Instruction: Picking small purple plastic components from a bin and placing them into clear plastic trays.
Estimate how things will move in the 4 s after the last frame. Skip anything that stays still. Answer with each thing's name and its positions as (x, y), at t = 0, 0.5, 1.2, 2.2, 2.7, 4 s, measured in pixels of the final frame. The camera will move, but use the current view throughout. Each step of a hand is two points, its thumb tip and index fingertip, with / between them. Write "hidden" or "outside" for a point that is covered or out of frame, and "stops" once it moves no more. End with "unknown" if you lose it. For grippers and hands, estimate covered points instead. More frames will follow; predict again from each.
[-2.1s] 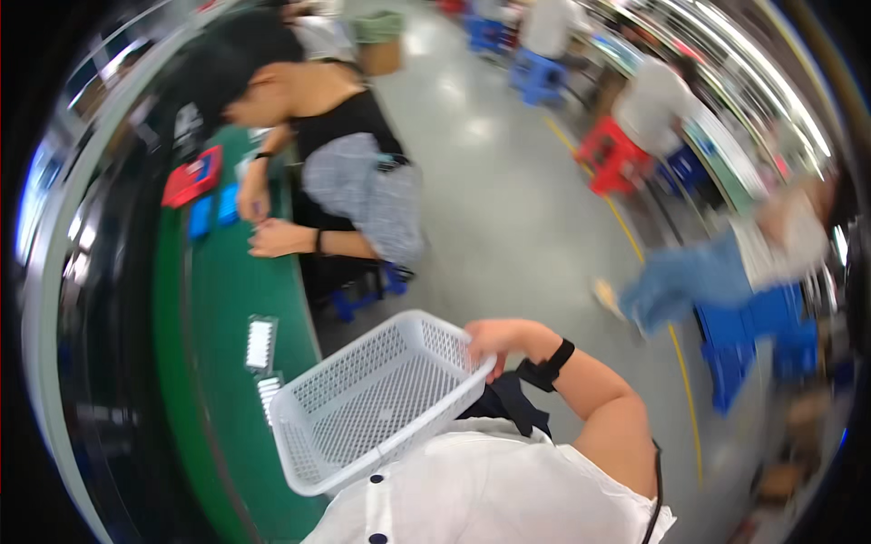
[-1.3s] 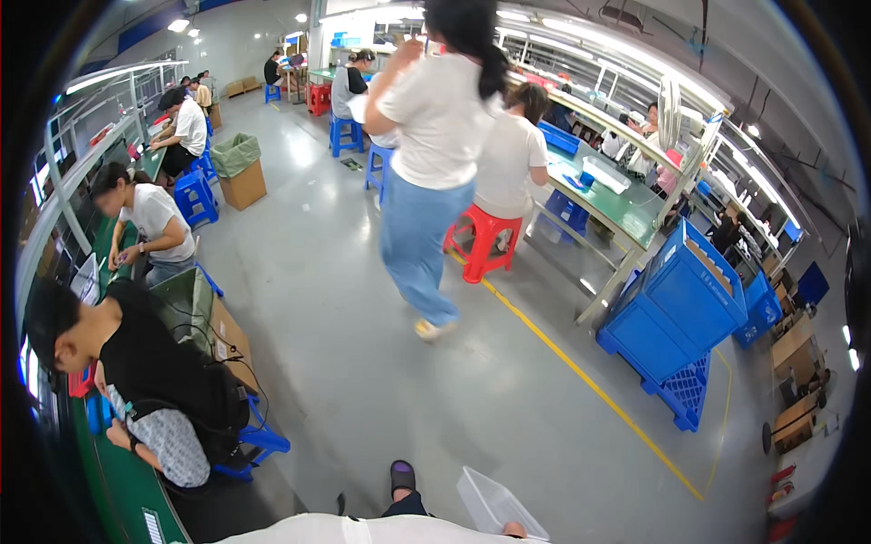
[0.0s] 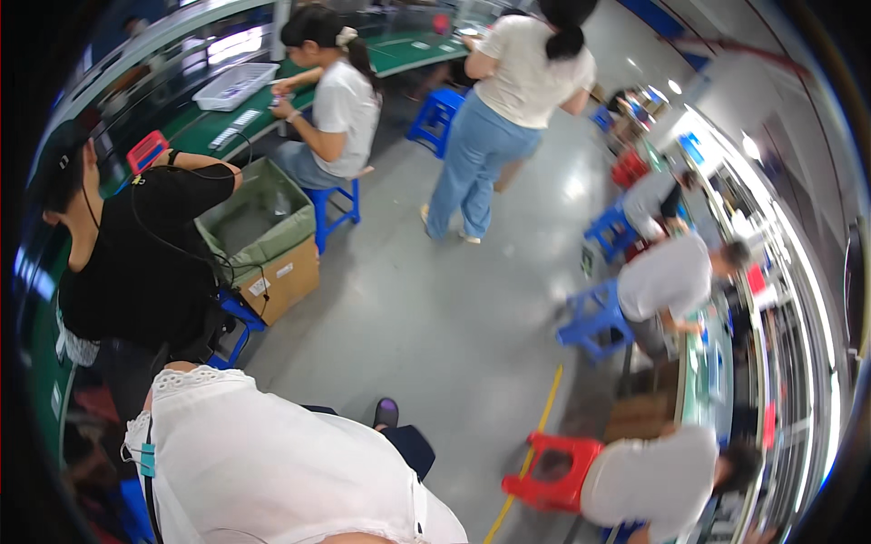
white perforated plastic basket: (459, 420) (524, 300) (463, 159) (438, 65) (382, 62) (349, 72)
white perforated plastic basket: (234, 86) (234, 86) (234, 86) (234, 86) (234, 86) (254, 91)
left hand: (284, 429)/(276, 423) (306, 376)/(300, 380) (420, 160)/(401, 158) (408, 83)/(393, 80) (341, 54)/(328, 53) (282, 97)/(278, 96)
right hand: (486, 499)/(488, 496) (530, 353)/(536, 349) (509, 216)/(508, 214) (471, 97)/(469, 95) (417, 70)/(412, 69) (389, 74)/(382, 78)

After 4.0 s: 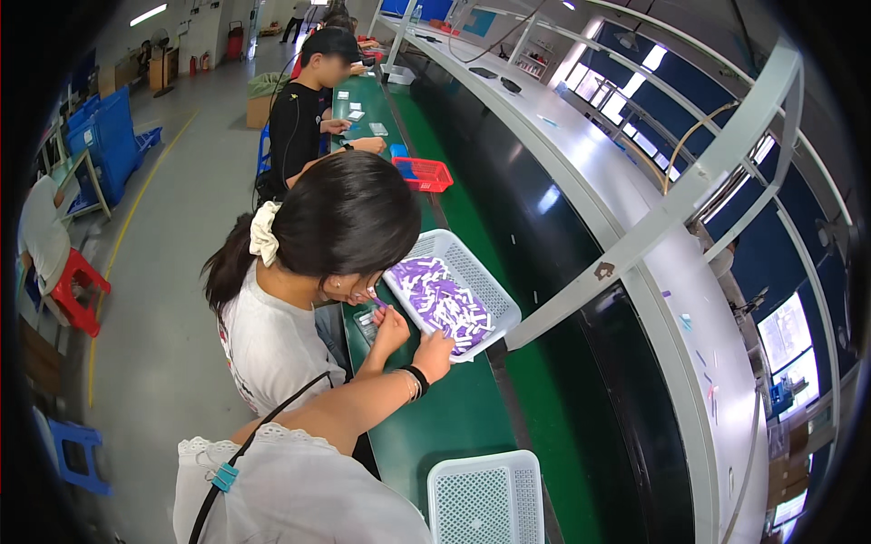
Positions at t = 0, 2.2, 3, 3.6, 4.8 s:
white perforated plastic basket: (486, 506) (437, 511) outside stops
white perforated plastic basket: (452, 294) (480, 410) (487, 515) (509, 498) (508, 510)
left hand: (449, 356)/(451, 349) (402, 377)/(431, 365) (419, 472)/(457, 453) (426, 471)/(458, 448) (438, 493)/(463, 467)
right hand: outside outside (482, 527)/(518, 533) (459, 517)/(516, 513) outside

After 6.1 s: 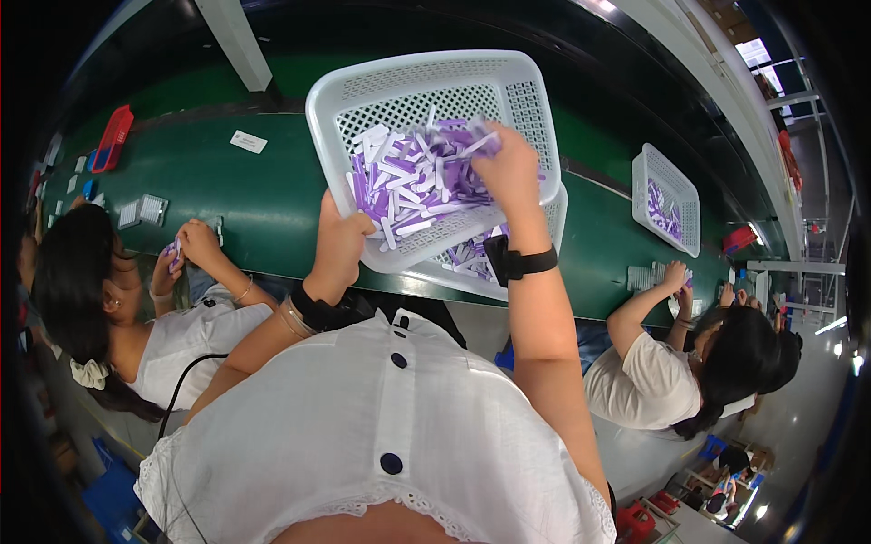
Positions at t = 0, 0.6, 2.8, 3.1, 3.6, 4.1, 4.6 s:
white perforated plastic basket: (479, 248) (479, 248) (495, 207) (492, 208) (497, 207) (507, 206) (507, 206)
white perforated plastic basket: (431, 155) (389, 144) (236, 151) (234, 173) (195, 127) (208, 121) (215, 117)
handful of purple and white components: (463, 144) (517, 214) hidden hidden hidden hidden hidden
left hand: (369, 223)/(361, 181) (306, 219)/(299, 177) (257, 188)/(255, 175) (273, 194)/(241, 203) (244, 117)/(211, 133) (236, 129)/(238, 134) (284, 128)/(290, 134)
right hand: (472, 157)/(478, 127) (505, 251)/(528, 226) (544, 274)/(552, 264) (541, 276)/(550, 267) (542, 277)/(547, 270) (608, 307)/(600, 305) (758, 375)/(752, 381)

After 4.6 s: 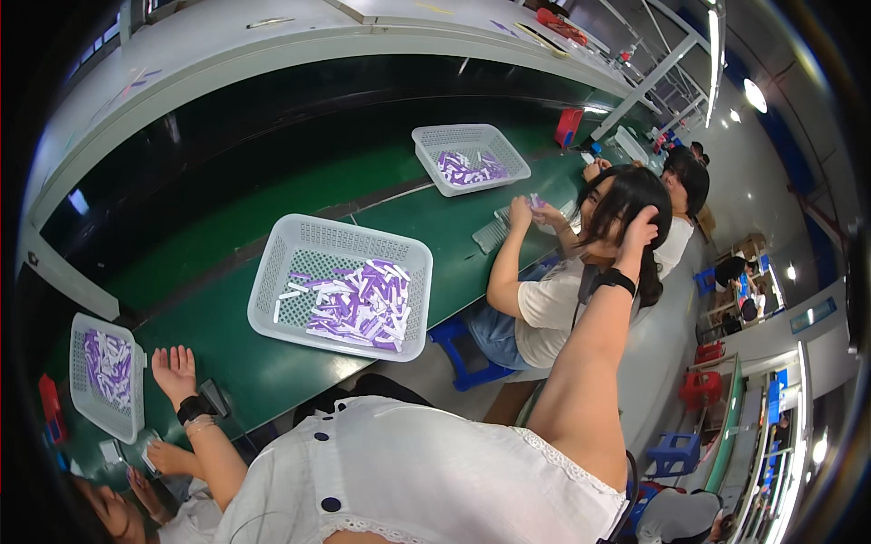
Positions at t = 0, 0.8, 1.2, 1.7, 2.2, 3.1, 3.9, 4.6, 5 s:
white perforated plastic basket: (342, 287) (345, 286) (368, 400) (366, 531) outside outside hidden hidden hidden
left hand: (155, 350)/(163, 349) (343, 465)/(346, 468) (414, 541)/(410, 537) outside outside outside unknown
right hand: (665, 224)/(666, 231) (423, 322)/(426, 294) (463, 383)/(441, 351) (428, 496)/(400, 478) (367, 497)/(336, 490) outside/(181, 538) (99, 506)/(92, 492) unknown

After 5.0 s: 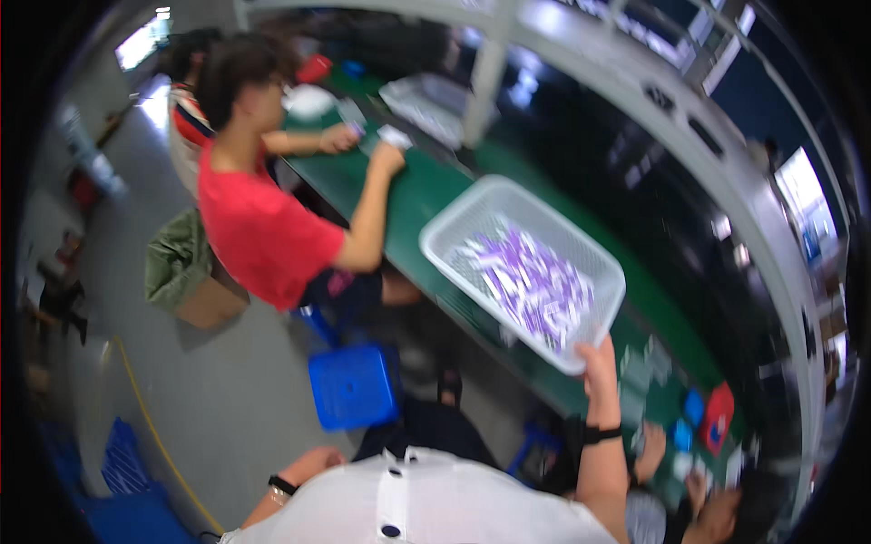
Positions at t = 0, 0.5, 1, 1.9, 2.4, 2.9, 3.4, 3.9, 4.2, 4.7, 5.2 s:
white perforated plastic basket: (523, 272) (535, 236) stops
left hand: (346, 470)/(341, 463) (386, 455)/(378, 457) (376, 422)/(369, 421) (295, 340)/(296, 337) (284, 241)/(283, 241) (338, 330)/(336, 330) (416, 315)/(420, 313) (397, 336)/(395, 337) (414, 342)/(420, 336) (512, 261)/(516, 253) (542, 260)/(562, 245)
right hand: (579, 349)/(588, 320) (552, 300)/(566, 287) (569, 291)/(568, 296) (442, 433)/(445, 437) (648, 467)/(654, 460) (650, 461)/(656, 454) (603, 441)/(617, 419) (487, 433)/(487, 440) (449, 460)/(449, 463) (555, 332)/(557, 317) (550, 306)/(553, 297)

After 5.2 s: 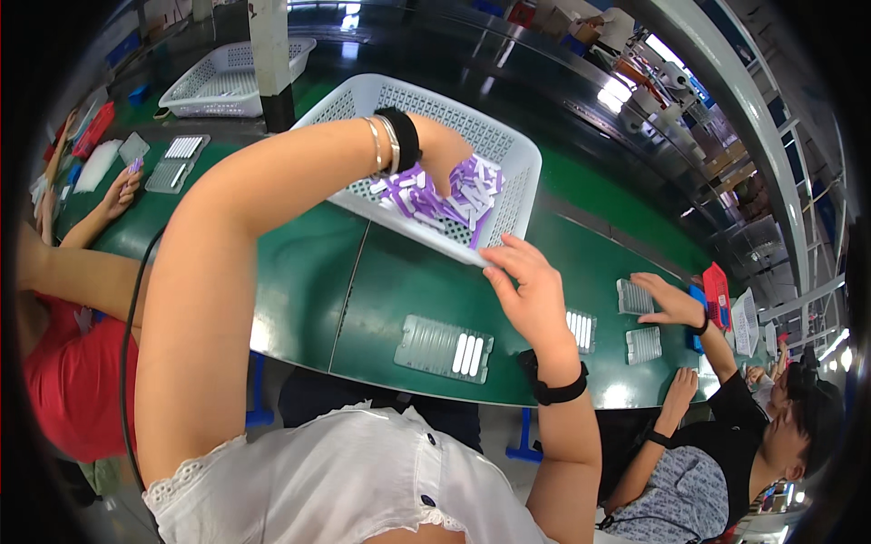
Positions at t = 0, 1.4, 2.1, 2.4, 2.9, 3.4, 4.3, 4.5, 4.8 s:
small bunch of purple and white components: hidden hidden (474, 161) (466, 151) (474, 141) (470, 131) (478, 116) (436, 109) (476, 120)
left hand: (440, 200)/(459, 164) (418, 217)/(439, 201) (455, 176)/(462, 163) (453, 184)/(448, 159) (463, 161)/(451, 157) (473, 164)/(467, 146) (484, 87)/(484, 97) (441, 93)/(430, 86) (474, 90)/(485, 103)
right hand: (490, 269)/(489, 251) (490, 275)/(488, 259) (488, 171)/(494, 137) (471, 167)/(479, 127) (490, 151)/(485, 124) (477, 145)/(468, 110) (489, 139)/(495, 144) (469, 139)/(473, 146) (499, 132)/(489, 142)

